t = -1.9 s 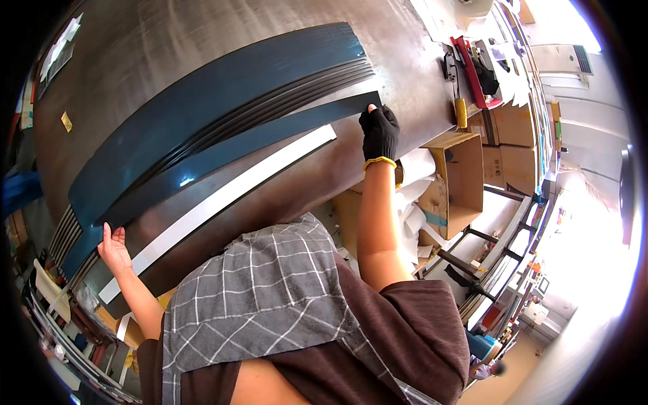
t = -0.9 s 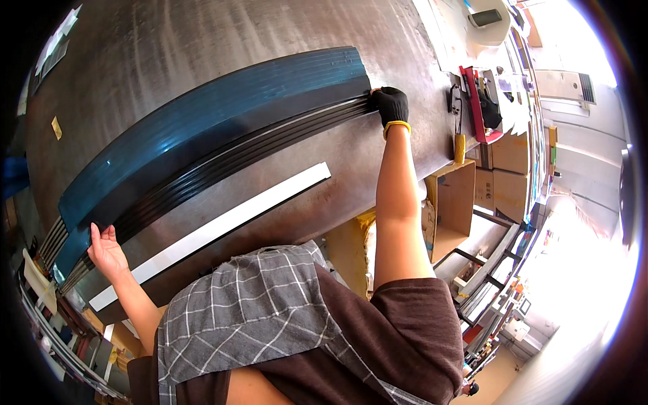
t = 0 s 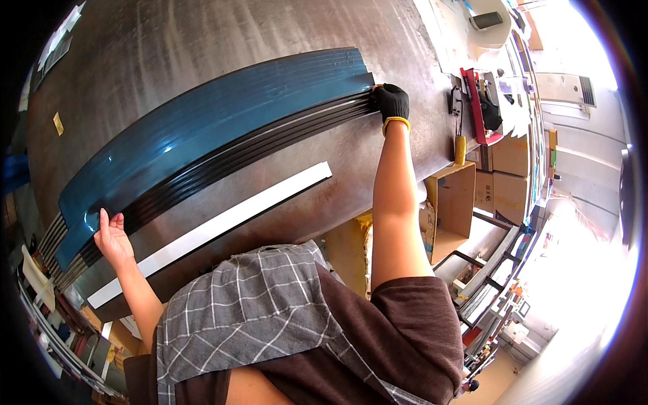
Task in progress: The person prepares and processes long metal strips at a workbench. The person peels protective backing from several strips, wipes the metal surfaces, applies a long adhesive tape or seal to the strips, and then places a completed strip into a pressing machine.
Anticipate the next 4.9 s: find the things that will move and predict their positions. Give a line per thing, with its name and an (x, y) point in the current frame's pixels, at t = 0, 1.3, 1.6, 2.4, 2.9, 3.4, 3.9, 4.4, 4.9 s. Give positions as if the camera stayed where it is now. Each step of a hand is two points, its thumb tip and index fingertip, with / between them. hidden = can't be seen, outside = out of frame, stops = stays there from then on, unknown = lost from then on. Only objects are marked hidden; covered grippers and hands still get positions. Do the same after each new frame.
long dark blue metal strip: (205, 136) (203, 148) (194, 163) (192, 159) (194, 136) stops
left hand: (102, 213)/(108, 209) (97, 219)/(102, 215) (103, 220)/(104, 220) (83, 240)/(85, 246) (81, 238)/(76, 247) (281, 219)/(289, 197) (283, 219)/(289, 194) (282, 220)/(289, 195) (274, 210)/(289, 191)
right hand: (375, 87)/(376, 89) (377, 89)/(374, 96) (384, 97)/(383, 102) (391, 87)/(388, 91) (406, 113)/(408, 105) (330, 166)/(331, 157) (325, 174)/(328, 160) (327, 165)/(330, 158) (303, 193)/(305, 189)

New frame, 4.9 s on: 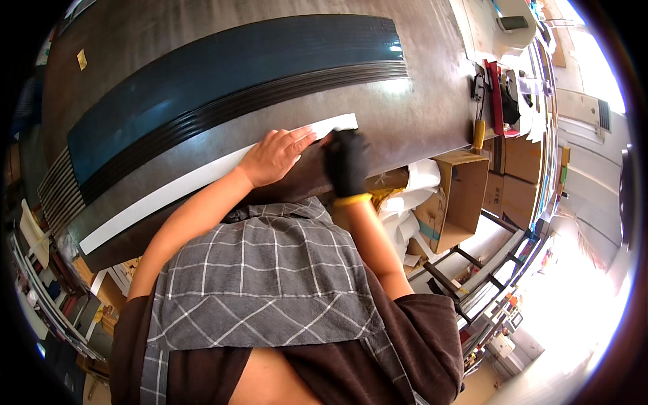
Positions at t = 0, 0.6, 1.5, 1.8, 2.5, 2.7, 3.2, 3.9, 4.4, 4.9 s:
long dark blue metal strip: hidden hidden (224, 158) (224, 158) (224, 158) (224, 158) (221, 144) (196, 162) (147, 175) (169, 151)
white backing strip: (211, 172) (211, 171) (178, 197) (124, 226) (112, 271) (106, 280) (95, 289) hidden hidden hidden
left hand: (295, 156)/(316, 135) (298, 156)/(316, 135) (127, 239)/(128, 240) (106, 263)/(105, 265) (106, 283)/(106, 284) (91, 270)/(85, 271) (86, 232)/(85, 225) (60, 260)/(58, 235) (108, 239)/(102, 217) (68, 214)/(71, 209)
right hand: (327, 144)/(329, 141) (355, 116)/(357, 114) (340, 139)/(363, 122) (274, 139)/(290, 127) (153, 201)/(153, 195) (152, 204)/(150, 195) (136, 233)/(123, 217) (120, 225)/(113, 222) (93, 268)/(91, 263) (240, 167)/(231, 160)

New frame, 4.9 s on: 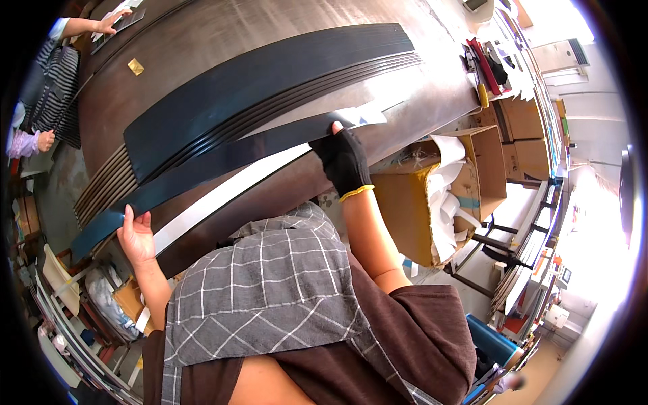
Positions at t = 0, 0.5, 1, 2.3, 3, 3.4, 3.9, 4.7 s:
long dark blue metal strip: (233, 156) (271, 136) (283, 99) (274, 112) (279, 118) (274, 100) stops
white backing strip: (238, 184) (238, 184) (238, 184) (238, 184) (238, 184) (238, 184) (238, 184) (328, 112)
left hand: (126, 209)/(131, 203) (157, 176)/(162, 174) (176, 139)/(182, 136) (157, 161)/(158, 166) (144, 197)/(145, 205) (150, 184)/(135, 195) (366, 141)/(371, 119) (367, 141)/(371, 117)
right hand: (339, 123)/(326, 123) (413, 90)/(409, 91) (422, 65)/(421, 67) (424, 62)/(424, 68) (422, 60)/(422, 66) (421, 77)/(422, 70) (397, 105)/(397, 96) (392, 116)/(391, 104)

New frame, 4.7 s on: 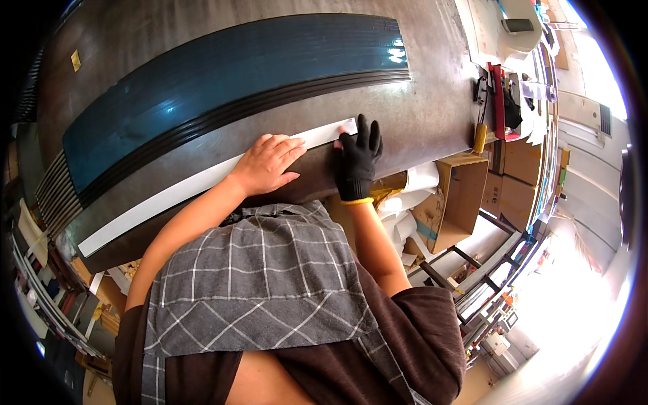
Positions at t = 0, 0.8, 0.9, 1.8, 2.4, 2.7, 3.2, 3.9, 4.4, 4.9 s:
long dark blue metal strip: hidden (312, 138) (312, 138) (312, 138) (312, 138) (180, 177) (135, 199) (158, 187) (202, 148) (225, 94)
white backing strip: (208, 178) (215, 175) (214, 175) (76, 271) (80, 317) (80, 317) hidden hidden hidden hidden
left hand: (293, 176)/(304, 148) (288, 164)/(306, 154) (289, 163)/(304, 154) (108, 250)/(107, 247) (90, 265)/(85, 259) (84, 247)/(85, 239) (74, 279)/(69, 240) (75, 223)/(78, 220) (83, 196)/(88, 191) (90, 170)/(96, 165)
right hand: (341, 143)/(344, 130) (293, 178)/(293, 163) (302, 165)/(306, 149) (149, 208)/(148, 199) (142, 220)/(133, 211) (134, 233)/(122, 220) (111, 242)/(104, 239) (198, 206)/(187, 199) (375, 124)/(369, 130) (409, 86)/(407, 86)

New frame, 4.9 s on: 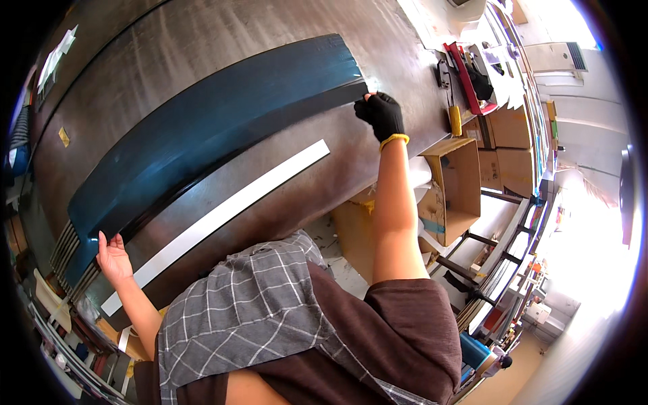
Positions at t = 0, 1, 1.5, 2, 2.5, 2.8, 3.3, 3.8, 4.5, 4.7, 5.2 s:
long dark blue metal strip: (202, 148) (209, 144) (190, 169) (204, 169) (204, 151) stops
left hand: (99, 235)/(104, 230) (111, 227)/(113, 218) (92, 253)/(94, 257) (100, 258)/(102, 261) (107, 243)/(98, 247) (266, 208)/(269, 184) (282, 208)/(285, 181) unknown
right hand: (368, 94)/(367, 95) (367, 81)/(370, 82) (383, 80)/(385, 86) (388, 77)/(388, 85) (357, 116)/(361, 106) (332, 147)/(332, 137) (328, 155)/(326, 149) (325, 161)/(323, 150) (328, 146)/(330, 140) (328, 144)/(331, 139) (294, 179)/(297, 166)

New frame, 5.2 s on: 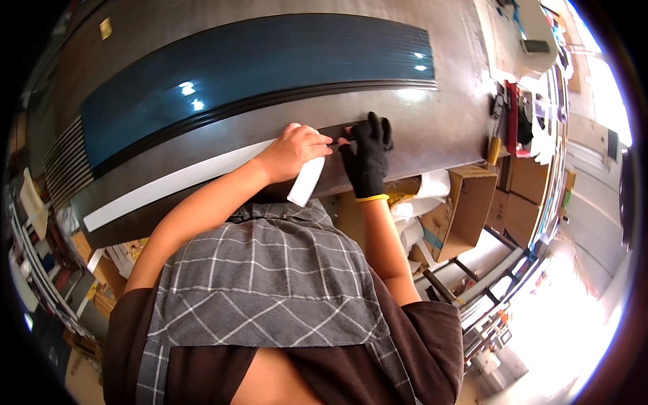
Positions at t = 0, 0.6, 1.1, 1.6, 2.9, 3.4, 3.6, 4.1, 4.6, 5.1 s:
long dark blue metal strip: (329, 133) (329, 133) (329, 133) (329, 133) (152, 111) (179, 109) (216, 114) (239, 110) (258, 76) (255, 94)
white backing strip: (243, 156) (112, 224) (125, 227) (107, 268) hidden hidden hidden hidden hidden hidden
left hand: (310, 159)/(324, 152) (92, 273)/(89, 269) (119, 249)/(121, 243) (93, 242)/(89, 236) (96, 219)/(89, 165) (57, 172)/(62, 163) (72, 173)/(78, 168) (107, 151)/(112, 147) (134, 114)/(146, 110) (144, 120)/(156, 116)
right hand: (341, 144)/(349, 132) (338, 131)/(360, 124) (156, 196)/(152, 188) (149, 204)/(145, 195) (84, 226)/(78, 222) (239, 158)/(227, 134) (307, 119)/(295, 121) (409, 117)/(404, 117) (437, 86)/(434, 87) (432, 85)/(434, 88)

